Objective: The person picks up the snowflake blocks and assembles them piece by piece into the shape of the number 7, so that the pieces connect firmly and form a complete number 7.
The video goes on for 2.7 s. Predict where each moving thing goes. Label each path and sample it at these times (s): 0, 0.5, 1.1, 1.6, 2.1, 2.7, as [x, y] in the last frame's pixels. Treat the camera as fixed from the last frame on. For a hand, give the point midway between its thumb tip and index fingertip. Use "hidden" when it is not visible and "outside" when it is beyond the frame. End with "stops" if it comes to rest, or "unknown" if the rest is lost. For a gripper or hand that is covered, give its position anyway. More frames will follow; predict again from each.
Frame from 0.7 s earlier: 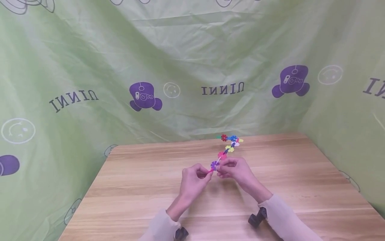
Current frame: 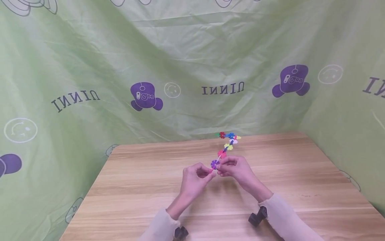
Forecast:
multicolored snowflake block assembly: [227, 148] [220, 151] [206, 165] [206, 171] stops
left hand: [214, 174] [196, 166] [183, 159] stops
right hand: [219, 167] [213, 175] [207, 192] [209, 197] [211, 198] [211, 199]

